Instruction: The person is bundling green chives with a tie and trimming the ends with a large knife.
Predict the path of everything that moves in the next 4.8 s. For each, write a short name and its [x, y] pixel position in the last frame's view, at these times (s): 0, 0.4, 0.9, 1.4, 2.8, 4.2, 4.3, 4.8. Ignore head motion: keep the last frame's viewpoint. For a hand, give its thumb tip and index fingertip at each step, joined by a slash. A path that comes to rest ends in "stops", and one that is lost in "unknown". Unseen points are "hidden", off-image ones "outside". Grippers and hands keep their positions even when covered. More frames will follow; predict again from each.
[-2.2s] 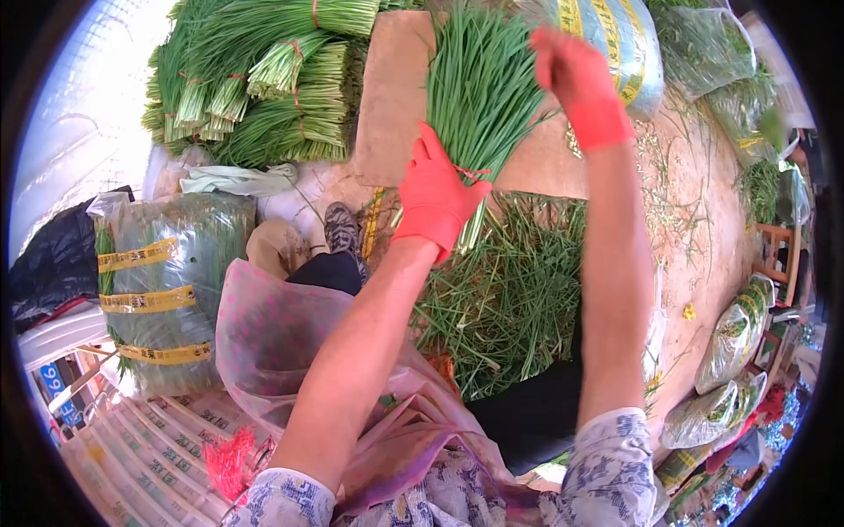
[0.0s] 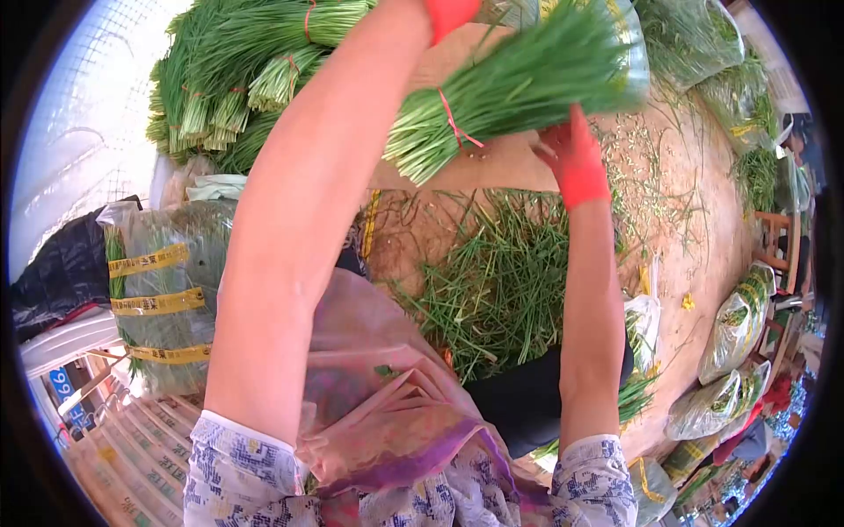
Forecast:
bundle of green chives with red tie: [508, 90] [489, 92] [485, 91] [491, 96] [495, 104] [495, 94] [500, 93] [494, 95]
left hand: outside [401, 85]/[370, 48] [447, 151]/[418, 103] [450, 155]/[420, 98] [454, 157]/[431, 80] [448, 149]/[428, 68] [449, 147]/[429, 66] [444, 148]/[423, 73]
right hand: [572, 103]/[556, 107] [468, 133]/[476, 112] [459, 98]/[459, 93] [456, 108]/[465, 108] [474, 92]/[467, 87] [451, 112]/[448, 103] [459, 93]/[454, 89] [447, 119]/[443, 98]

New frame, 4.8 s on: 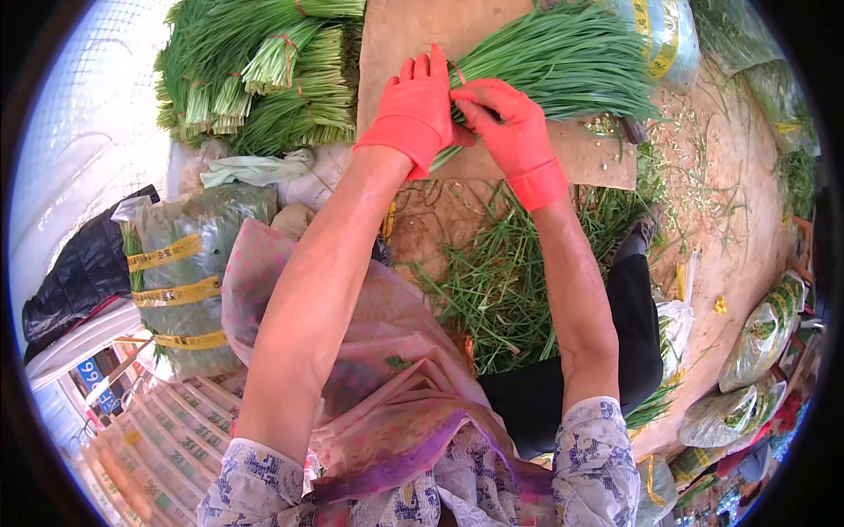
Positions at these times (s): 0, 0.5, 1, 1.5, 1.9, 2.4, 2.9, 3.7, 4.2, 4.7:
bundle of green chives with red tie: [521, 72] [535, 64] [524, 64] [518, 101] [429, 55] [442, 58] [444, 57] [436, 56] [439, 58] [459, 63]
left hand: [463, 132]/[433, 44] [476, 127]/[459, 45] [468, 106]/[445, 44] [460, 111]/[467, 134] [432, 79]/[406, 71] [424, 71]/[367, 43] [475, 54]/[482, 25] [477, 64]/[486, 37] [477, 63]/[487, 38] [485, 138]/[558, 125]
right hand: [462, 102]/[456, 76] [460, 47]/[439, 43] [488, 123]/[472, 118] [498, 162]/[523, 122] [530, 133]/[531, 104] [500, 99]/[510, 99] [522, 285]/[528, 284] [525, 207]/[537, 222] [513, 137]/[524, 158] [615, 169]/[619, 146]

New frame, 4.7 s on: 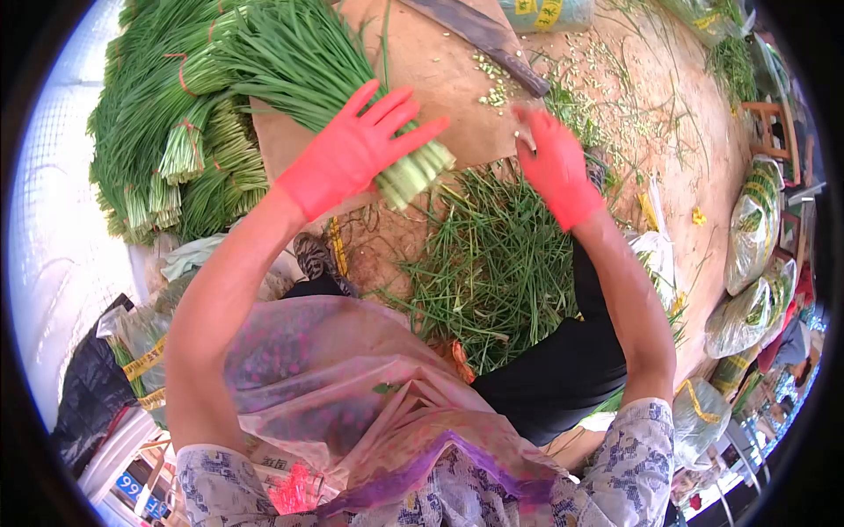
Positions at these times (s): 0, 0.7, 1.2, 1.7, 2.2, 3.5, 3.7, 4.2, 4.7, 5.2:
bundle of green chives with red tie: [330, 95] [378, 111] [351, 100] [352, 103] [355, 102] [339, 116] [341, 120] [353, 117] [387, 314] [380, 451]
large dark knife: [480, 34] [531, 65] [512, 89] [494, 94] [489, 105] [467, 19] stops
left hand: [377, 156]/[439, 115] [464, 169]/[475, 53] [460, 116]/[460, 51] [460, 109]/[453, 74] [460, 100]/[456, 75] [423, 140]/[416, 41] [417, 133]/[411, 47] [399, 143]/[413, 47] [423, 326]/[367, 232] [427, 438]/[335, 425]
right hand: [522, 132]/[517, 108] [533, 123]/[547, 95] [529, 157]/[537, 162] [514, 160]/[523, 167] [508, 155]/[510, 160] [489, 91]/[499, 84] [462, 95]/[480, 96] [520, 106]/[525, 103] [582, 192]/[582, 171] [444, 510]/outside

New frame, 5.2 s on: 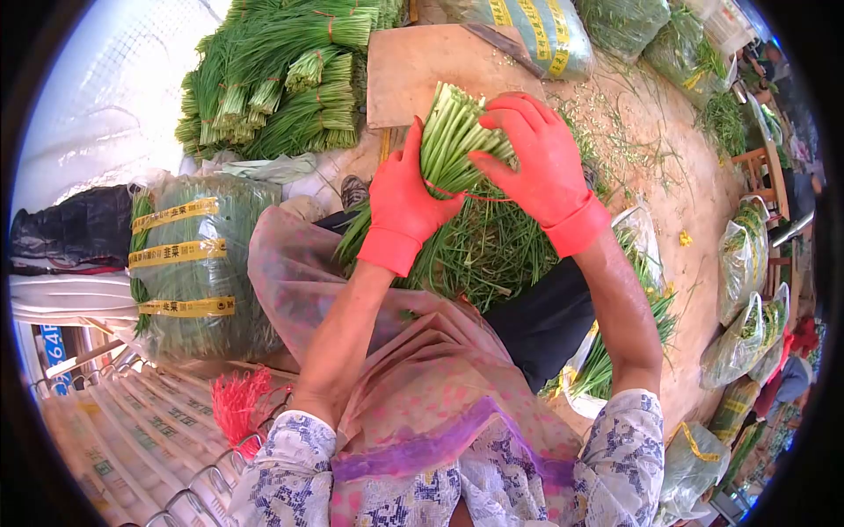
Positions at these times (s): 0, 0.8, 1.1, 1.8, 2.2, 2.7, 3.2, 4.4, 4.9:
bundle of green chives with red tie: [422, 178] [440, 184] [436, 185] [408, 205] [409, 214] [410, 222] [407, 205] [249, 28] [275, 60]
left hand: [457, 194]/[412, 117] [448, 200]/[387, 131] [456, 221]/[410, 145] [380, 211]/[385, 151] [362, 224]/[378, 152] [368, 241]/[381, 166] [402, 215]/[375, 152] [278, 135]/[253, 109] [267, 122]/[258, 102]
right hand: [482, 148]/[491, 118] [548, 113]/[554, 98] [560, 77]/[558, 74] [428, 171]/[420, 149] [422, 199]/[427, 137] [410, 155]/[414, 152] [760, 69]/[743, 37] [202, 23]/outside [255, 61]/[229, 64]

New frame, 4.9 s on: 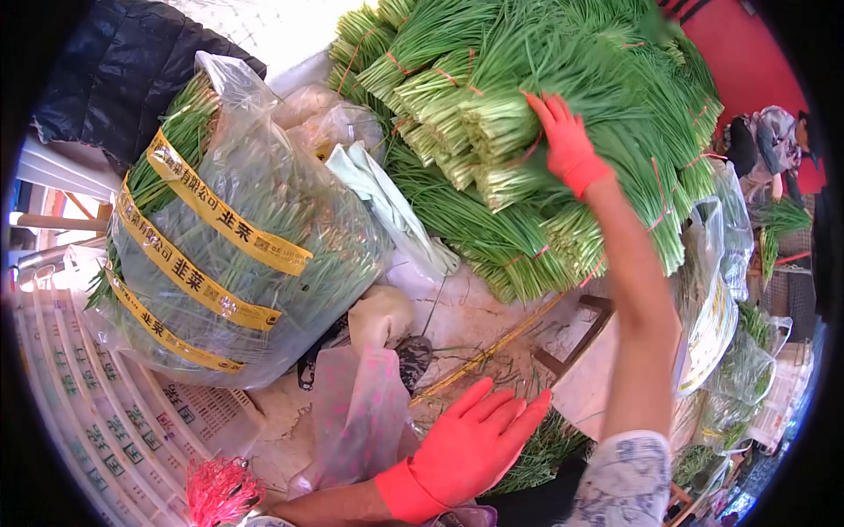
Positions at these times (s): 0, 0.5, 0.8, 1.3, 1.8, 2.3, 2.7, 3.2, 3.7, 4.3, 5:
bundle of green chives with red tie: [561, 132] [533, 107] stops
left hand: [520, 432]/[549, 387] [516, 418]/[509, 407] [509, 470]/[498, 465] outside [443, 519]/[448, 509] outside [398, 516]/[410, 503] [275, 363]/[278, 348] [37, 230]/[37, 222] [33, 253]/[34, 251] unknown
right hand: [557, 121]/[532, 76] [477, 373]/[483, 352] [488, 441]/[486, 446] [443, 492]/[443, 469] [425, 516]/[437, 501] [399, 508]/[397, 493] [384, 475]/[388, 458] [302, 284]/[296, 266] [190, 253]/[186, 235] [200, 259]/[193, 237] [163, 301]/[159, 260]

